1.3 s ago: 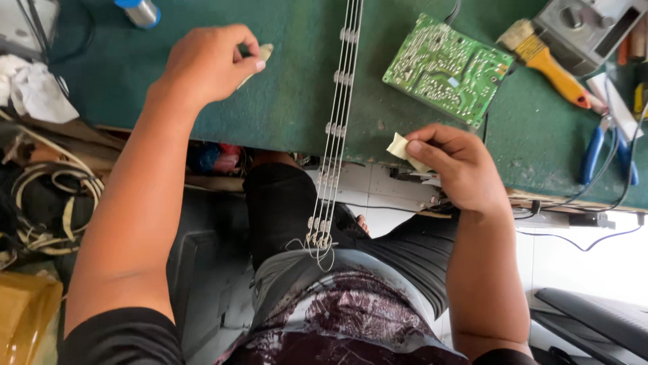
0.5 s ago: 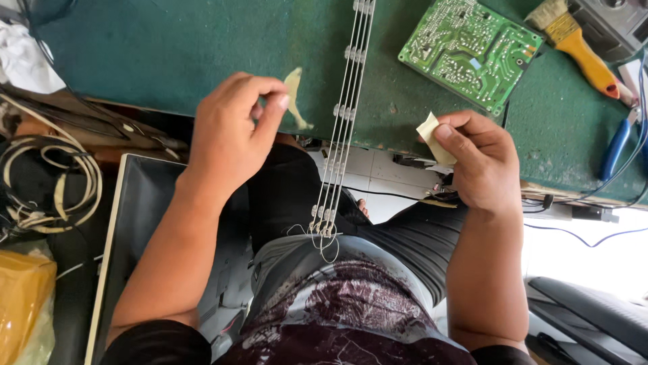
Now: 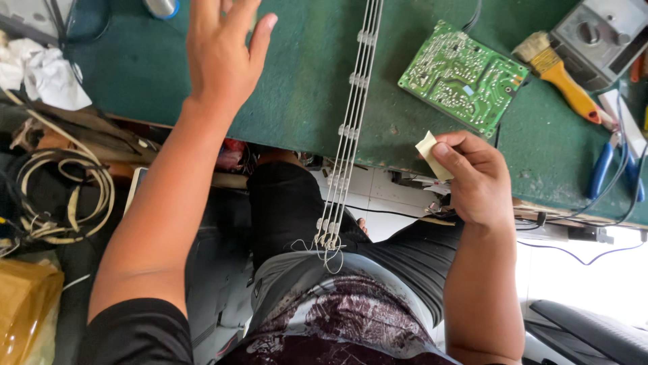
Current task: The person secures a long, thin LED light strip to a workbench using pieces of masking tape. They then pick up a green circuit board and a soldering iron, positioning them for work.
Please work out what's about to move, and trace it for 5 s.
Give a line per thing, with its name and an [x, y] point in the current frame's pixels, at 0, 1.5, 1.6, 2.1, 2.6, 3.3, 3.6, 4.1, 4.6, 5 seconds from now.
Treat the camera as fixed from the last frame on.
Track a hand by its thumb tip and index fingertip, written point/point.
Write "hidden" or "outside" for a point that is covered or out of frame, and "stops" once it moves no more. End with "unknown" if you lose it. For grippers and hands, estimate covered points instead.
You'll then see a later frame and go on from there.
bundle of LED strips: [351, 122] [342, 137] [342, 135] [339, 140] [340, 151] stops
piece of masking tape: [432, 153] [351, 196] [345, 194] [351, 192] [335, 204] [349, 213] [345, 212] [339, 208] [335, 208] [331, 209]
left hand: [267, 14]/outside [321, 207]/[340, 211] [321, 207]/[341, 212] [320, 214]/[338, 213] [326, 219]/[339, 218] [349, 228]/[341, 216] [344, 227]/[339, 215] [330, 227]/[328, 206] [319, 222]/[324, 206] [315, 219]/[323, 206]
right hand: [439, 146]/[432, 148] [356, 200]/[356, 195] [354, 198]/[355, 194] [359, 201]/[359, 194] [343, 207]/[346, 200] [348, 209]/[358, 205] [349, 211]/[354, 212] [345, 208]/[352, 214] [345, 209]/[351, 220] [337, 211]/[342, 220]

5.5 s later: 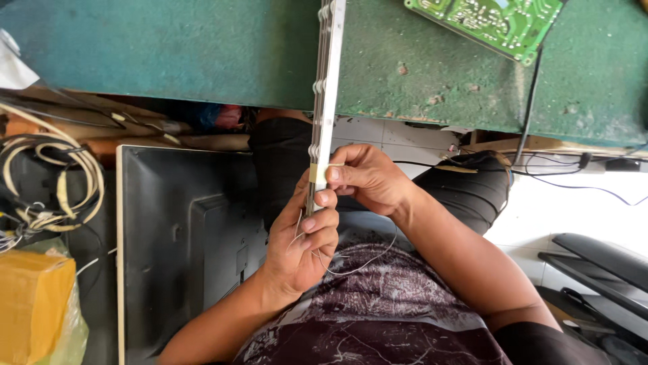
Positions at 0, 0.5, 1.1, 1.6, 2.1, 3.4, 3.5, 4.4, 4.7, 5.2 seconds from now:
bundle of LED strips: [325, 106] [312, 107] [296, 110] [299, 106] [297, 108] [319, 69] [310, 95] [327, 54] [324, 36] [321, 34]
piece of masking tape: [319, 173] [306, 175] [293, 169] [301, 170] [300, 176] [294, 181] [298, 182] [313, 176] [308, 171] [308, 165]
left hand: [309, 192]/[314, 174] [295, 199]/[295, 202] [302, 203]/[301, 187] [309, 189]/[317, 186] [294, 193]/[319, 199] [285, 202]/[303, 204] [286, 202]/[304, 201] [304, 197]/[328, 206] [163, 59]/[164, 42] outside
right hand: [325, 175]/[330, 175] [310, 175]/[324, 177] [290, 171]/[313, 171] [286, 175]/[312, 179] [306, 174]/[283, 175] [296, 175]/[291, 184] [306, 164]/[286, 178] [306, 168]/[307, 180] [307, 174]/[301, 171] [376, 179]/[361, 164]

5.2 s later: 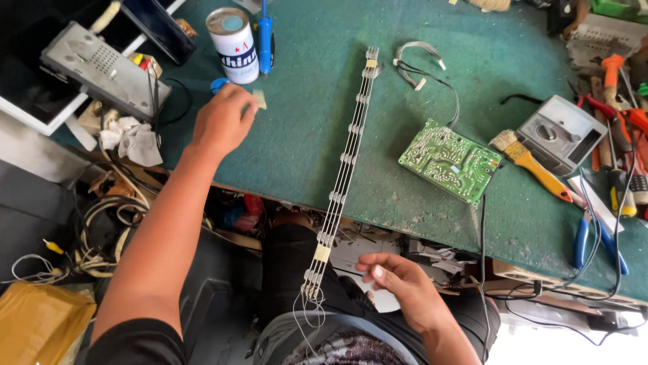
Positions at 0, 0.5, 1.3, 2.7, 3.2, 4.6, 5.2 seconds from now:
bundle of LED strips: [345, 169] [345, 169] [350, 163] [343, 144] [359, 152] [383, 159] [376, 167]
piece of masking tape: [322, 253] [322, 253] [322, 252] [334, 261] [343, 269] hidden [352, 283]
piece of masking tape: [258, 99] [386, 263] [410, 249] [419, 197] [388, 181] [379, 183] [383, 185]
left hand: [253, 108]/[253, 109] [357, 256]/[357, 256] [363, 179]/[331, 168] [333, 143]/[348, 135] [355, 168]/[362, 159] [380, 199]/[361, 167] [366, 199]/[363, 170]
right hand: [374, 271]/[362, 261] [427, 225]/[399, 204] [407, 245]/[402, 235] [418, 188]/[418, 183] [384, 183]/[385, 174] [377, 182]/[387, 176] [382, 187]/[388, 179]

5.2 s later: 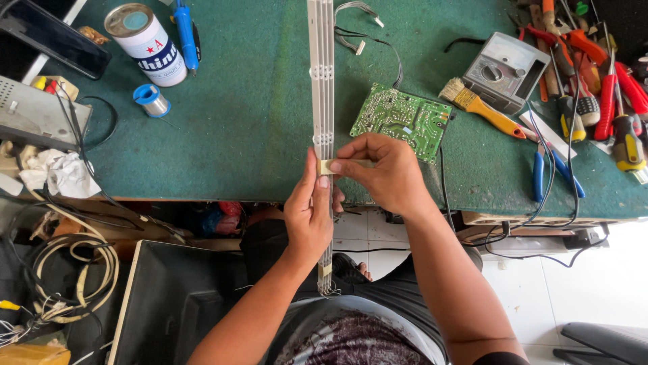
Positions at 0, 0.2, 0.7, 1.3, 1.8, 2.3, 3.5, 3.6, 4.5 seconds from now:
bundle of LED strips: [324, 147] [324, 147] [325, 156] [321, 161] [313, 171] [318, 166] [341, 145] [341, 150] [323, 159]
piece of masking tape: [325, 270] [325, 274] [323, 287] [315, 295] [318, 289] [325, 288] [315, 280] [305, 286] [307, 293]
piece of masking tape: [326, 167] [325, 166] [325, 170] [320, 179] [317, 188] [321, 185] [329, 194] [328, 194] [319, 187]
left hand: [321, 182]/[310, 153] [319, 181]/[310, 152] [315, 180]/[318, 151] [328, 198]/[335, 168] [314, 208]/[338, 175] [319, 198]/[337, 196] [319, 181]/[333, 196] [319, 177]/[330, 199] [310, 184]/[330, 198]
right hand: [333, 167]/[338, 157] [331, 166]/[338, 157] [335, 172]/[344, 158] [322, 182]/[336, 165] [352, 162]/[363, 156] [332, 186]/[332, 187] [331, 201]/[327, 180] [329, 193]/[331, 173] [306, 194]/[313, 180]

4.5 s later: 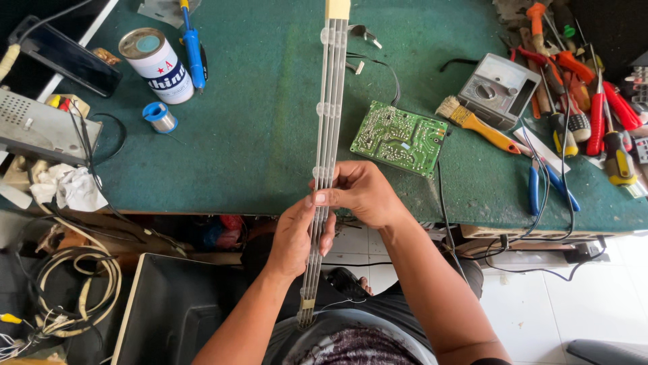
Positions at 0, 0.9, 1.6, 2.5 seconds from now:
bundle of LED strips: [324, 172] [328, 167] [318, 162] [290, 187]
piece of masking tape: [308, 303] [306, 312] [304, 306] [314, 229]
piece of masking tape: [320, 199] [323, 217] [314, 203] hidden
left hand: [312, 196]/[331, 210] [311, 209]/[333, 237] [300, 194]/[323, 222] [252, 124]/[268, 141]
right hand: [308, 206]/[315, 192] [353, 64]/[357, 58] [410, 136]/[410, 133] [363, 261]/[360, 232]

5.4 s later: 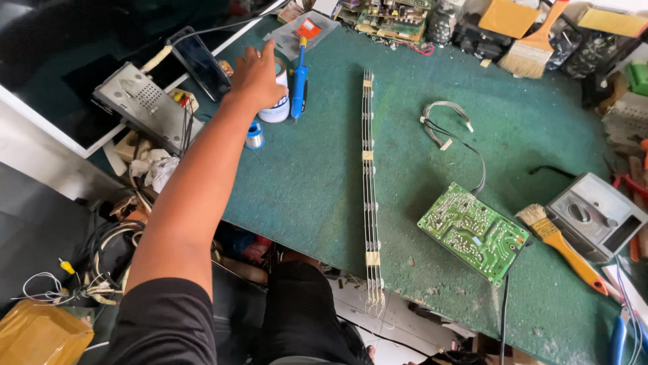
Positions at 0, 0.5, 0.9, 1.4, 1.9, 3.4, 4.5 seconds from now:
bundle of LED strips: [370, 182] [370, 182] [370, 182] [370, 182] [356, 181] [373, 174] [373, 174]
piece of masking tape: [368, 156] [368, 156] [368, 156] [368, 156] [366, 147] [358, 139] [358, 139]
green circuit board: [473, 233] [473, 233] [473, 233] [473, 233] [473, 233] [458, 240] [479, 267]
white thinner can: [274, 99] [263, 63] [261, 79] [261, 79] [261, 79] [261, 79] hidden
black power cord: [503, 319] [503, 319] [503, 319] [503, 319] [499, 336] [459, 327] [441, 333]
left hand: [285, 88]/[271, 40] [277, 81]/[246, 35] [264, 139]/[256, 130] [320, 184]/[313, 154] [339, 224]/[352, 184] [409, 255]/[404, 245] [423, 260]/[427, 255]

